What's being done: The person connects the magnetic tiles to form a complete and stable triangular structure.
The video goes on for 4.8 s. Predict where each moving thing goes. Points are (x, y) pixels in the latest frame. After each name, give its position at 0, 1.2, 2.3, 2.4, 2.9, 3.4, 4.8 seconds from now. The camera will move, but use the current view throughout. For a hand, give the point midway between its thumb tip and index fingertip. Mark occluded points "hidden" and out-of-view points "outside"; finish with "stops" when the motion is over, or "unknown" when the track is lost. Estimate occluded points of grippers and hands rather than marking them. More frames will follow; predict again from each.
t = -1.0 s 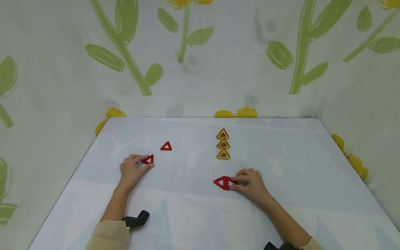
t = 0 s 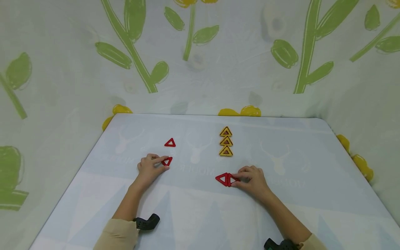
red triangular magnetic tile: (167, 162) (179, 163) (198, 164) (200, 165) (208, 168) (215, 171) (218, 173)
left hand: (166, 162) (175, 163) (194, 165) (196, 165) (205, 168) (211, 171) (208, 168)

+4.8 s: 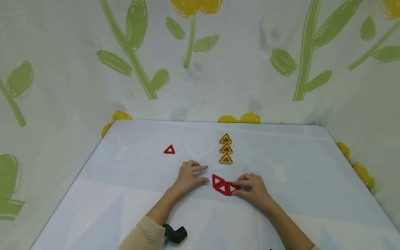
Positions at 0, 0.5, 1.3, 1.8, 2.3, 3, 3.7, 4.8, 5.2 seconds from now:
red triangular magnetic tile: (169, 150) (169, 150) (169, 150) (172, 154) (175, 158) (180, 163) (188, 171) (201, 185) (205, 190)
left hand: (208, 174) (189, 161) (169, 150) (171, 153) (174, 157) (180, 162) (189, 171) (203, 186) (206, 191)

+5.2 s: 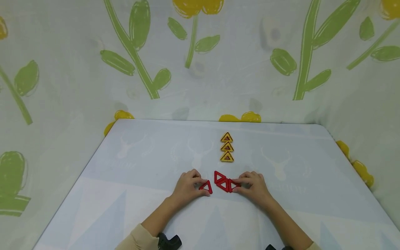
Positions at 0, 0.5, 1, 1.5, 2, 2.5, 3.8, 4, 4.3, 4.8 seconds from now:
red triangular magnetic tile: (207, 187) (210, 189) (214, 191) (218, 191) (218, 195) (219, 198) (226, 193) stops
left hand: (207, 189) (210, 191) (214, 193) (217, 194) (211, 185) (213, 185) (214, 181) (214, 180) (215, 181) (217, 183)
right hand: (232, 186) (232, 186) (232, 186) (231, 187) (231, 188) (229, 189) (235, 181) (235, 180) (237, 179) (234, 183)

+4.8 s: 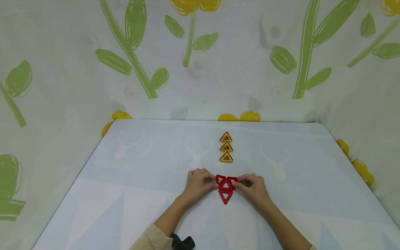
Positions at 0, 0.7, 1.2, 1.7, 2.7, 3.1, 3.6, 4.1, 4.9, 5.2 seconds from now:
red triangular magnetic tile: (221, 179) (223, 180) (225, 181) (225, 181) (224, 186) (222, 190) (225, 188) stops
red triangular magnetic tile: (226, 196) (226, 196) (226, 195) (225, 195) (230, 194) (233, 194) (234, 187) stops
red triangular magnetic tile: (233, 181) (231, 181) (229, 181) (228, 181) (227, 184) (224, 185) hidden hidden (225, 183) (225, 183)
right hand: (233, 184) (232, 184) (230, 186) (229, 186) (227, 193) (229, 194) (235, 190) (236, 190) (233, 188) (231, 187)

